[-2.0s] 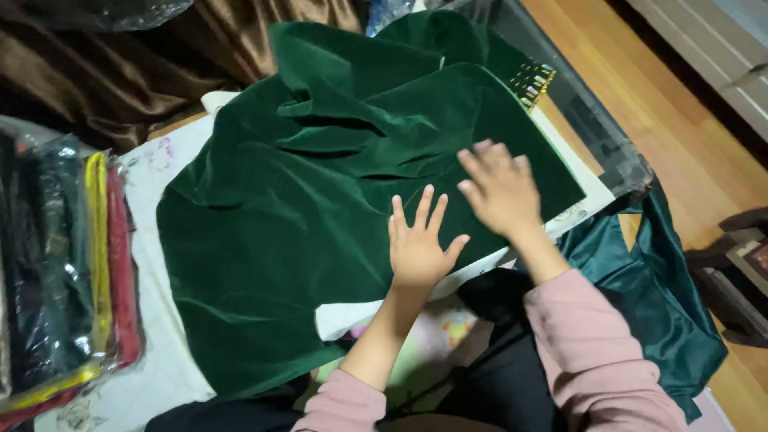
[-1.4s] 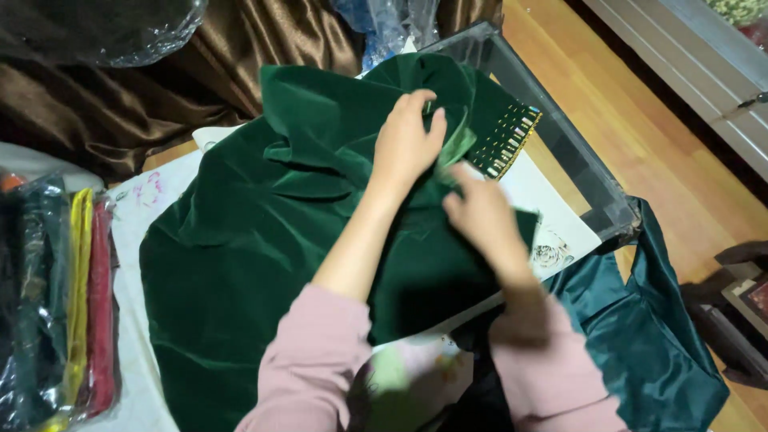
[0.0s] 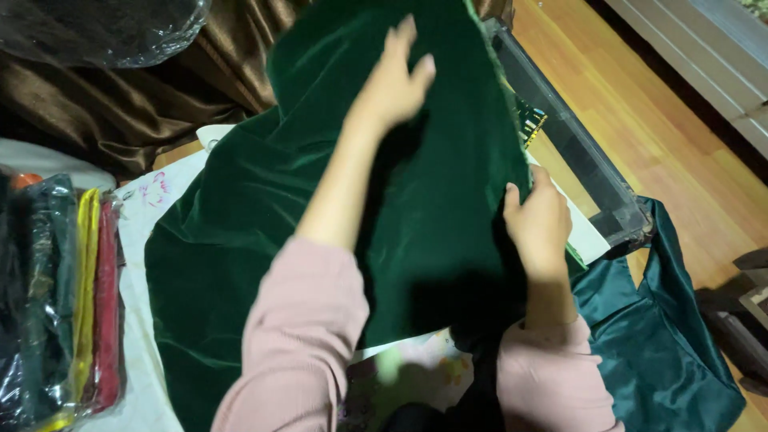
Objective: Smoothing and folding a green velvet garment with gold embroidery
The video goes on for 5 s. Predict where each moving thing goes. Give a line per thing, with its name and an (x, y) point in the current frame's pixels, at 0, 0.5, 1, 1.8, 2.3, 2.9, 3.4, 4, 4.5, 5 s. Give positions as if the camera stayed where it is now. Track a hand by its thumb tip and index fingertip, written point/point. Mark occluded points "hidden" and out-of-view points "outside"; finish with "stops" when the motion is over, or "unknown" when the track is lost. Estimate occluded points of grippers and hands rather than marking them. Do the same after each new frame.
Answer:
green velvet garment with gold embroidery: (360, 210) (343, 212) (352, 212) (358, 216) (362, 217) (371, 213) (363, 213) (378, 199) (379, 200) (361, 205)
left hand: (428, 66)/(411, 22) (475, 145)/(436, 87) (467, 320)/(448, 253) (390, 263)/(364, 227) (364, 259)/(345, 236) (425, 248)/(404, 217) (411, 202)/(406, 191) (348, 214)/(329, 189) (411, 233)/(394, 204) (306, 270)/(296, 250)
right hand: (513, 190)/(530, 170) (482, 211)/(477, 182) (545, 220)/(574, 218) (388, 253)/(378, 221) (485, 188)/(497, 154) (496, 211)/(488, 183) (407, 199)/(388, 179) (493, 143)/(493, 117) (414, 219)/(401, 192) (392, 194)/(393, 158)

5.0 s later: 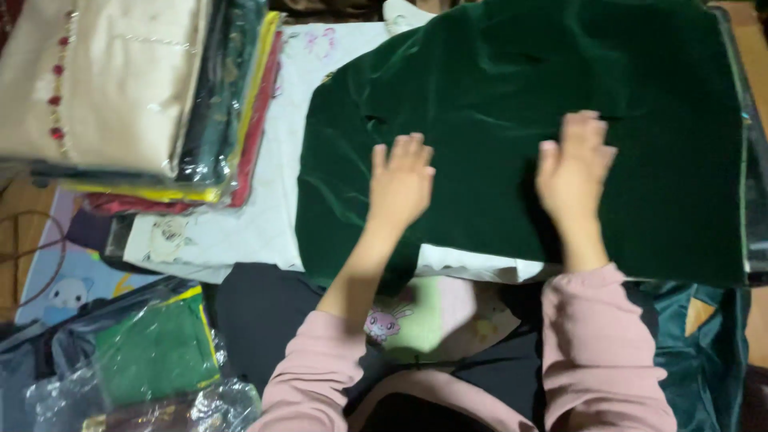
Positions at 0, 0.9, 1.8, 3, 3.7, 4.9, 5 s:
green velvet garment with gold embroidery: (516, 138) (477, 131) (465, 141) (492, 128) (508, 113) (504, 109) (499, 112)
left hand: (431, 169)/(430, 148) (318, 143)/(283, 133) (318, 172)/(300, 126) (367, 166)/(380, 134) (362, 39)/(366, 25) (343, 45)/(351, 42) (369, 117)/(375, 105)
right hand: (546, 144)/(572, 110) (440, 163)/(438, 130) (398, 198)/(404, 160) (400, 164)/(410, 127) (409, 168)/(402, 139) (409, 172)/(408, 139) (410, 172)/(411, 138)

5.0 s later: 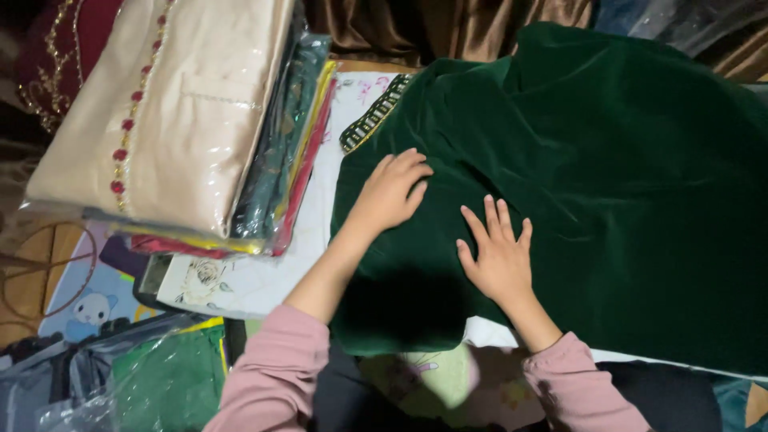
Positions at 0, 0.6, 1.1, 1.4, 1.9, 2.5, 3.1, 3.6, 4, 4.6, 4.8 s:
green velvet garment with gold embroidery: (564, 198) (534, 202) (545, 216) (544, 219) (574, 207) (590, 203) (571, 208) (576, 211) (568, 198) (570, 211) (569, 212)
left hand: (424, 185)/(431, 172) (432, 250)/(433, 205) (396, 250)/(390, 239) (408, 273)/(402, 249) (464, 236)/(457, 218) (558, 200)/(553, 179) (490, 167)/(475, 128) (490, 198)/(496, 183) (422, 179)/(411, 151) (467, 253)/(464, 215) (463, 248)/(458, 213)
right hand: (460, 243)/(464, 208) (428, 243)/(431, 206) (489, 256)/(498, 226) (437, 263)/(427, 235) (553, 220)/(549, 215) (580, 190)/(580, 162) (585, 165)/(595, 165) (519, 207)/(519, 176) (545, 216)/(552, 185) (534, 269)/(532, 235) (621, 265)/(637, 236)

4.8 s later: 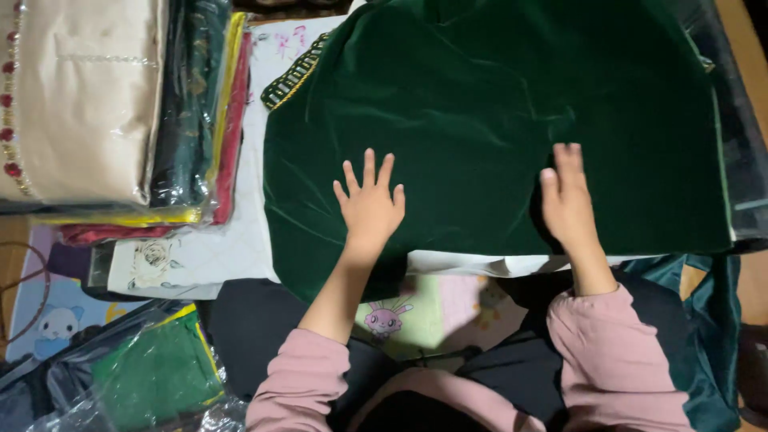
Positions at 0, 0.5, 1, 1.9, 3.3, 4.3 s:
green velvet garment with gold embroidery: (492, 132) (498, 136) (501, 140) (490, 147) (426, 171) (438, 167)
left hand: (401, 191)/(391, 158) (491, 189)/(481, 150) (522, 164)/(534, 129) (480, 197)/(468, 161) (299, 265)/(278, 267) (333, 285)/(323, 253)
right hand: (547, 173)/(558, 143) (564, 184)/(572, 156) (553, 157)/(552, 127) (578, 183)/(589, 154) (357, 287)/(351, 267) (374, 274)/(356, 243)

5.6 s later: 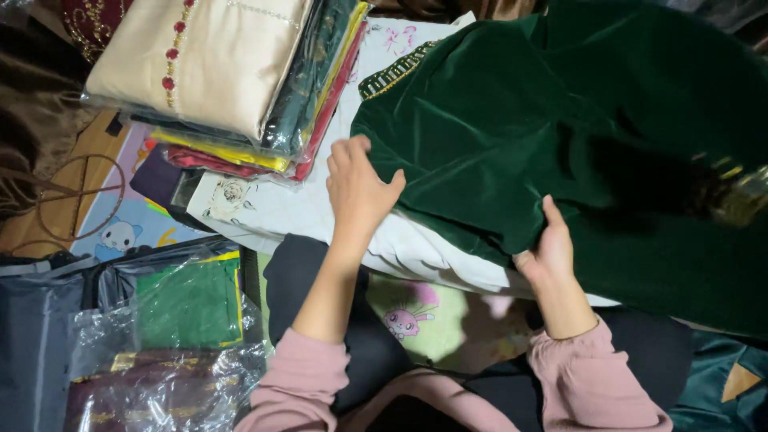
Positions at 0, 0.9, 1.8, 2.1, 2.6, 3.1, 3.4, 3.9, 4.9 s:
green velvet garment with gold embroidery: (570, 162) (587, 134) (566, 128) (553, 140) (550, 142) (537, 165) (539, 159) (545, 164) (594, 109)
left hand: (403, 176)/(373, 148) (455, 50)/(455, 20) outside (374, 18)/(361, 37) (374, 112)/(353, 74) (419, 189)/(409, 186) (413, 199)/(401, 186) (472, 218)/(474, 208) outside
right hand: (550, 193)/(533, 207) (507, 94)/(525, 70) (606, 66)/(613, 56) (559, 95)/(576, 46) (523, 162)/(517, 139) (609, 194)/(647, 183) (605, 183)/(626, 174) (541, 246)/(532, 229) (589, 148)/(590, 131)

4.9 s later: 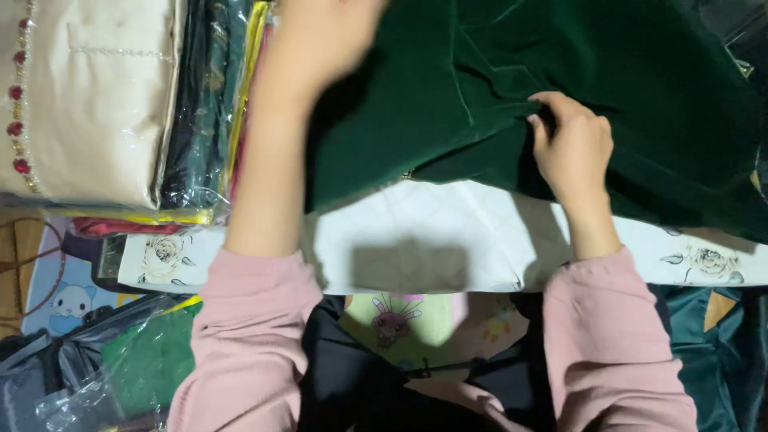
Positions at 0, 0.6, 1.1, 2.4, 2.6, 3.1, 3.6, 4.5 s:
green velvet garment with gold embroidery: (522, 96) (517, 90) (481, 95) (514, 130) (516, 128) (486, 130) (503, 115) (533, 138)
left hand: outside (354, 171)/(317, 137) (257, 117)/(270, 124) (394, 189)/(384, 151) (499, 240)/(513, 209) (463, 221)/(512, 187) (468, 233)/(492, 181) (480, 240)/(503, 215)
right hand: (531, 128)/(529, 110) (476, 195)/(476, 158) (478, 189)/(478, 188) (539, 214)/(525, 190) (619, 201)/(618, 182) (723, 200)/(748, 202) (749, 159)/(724, 153) outside

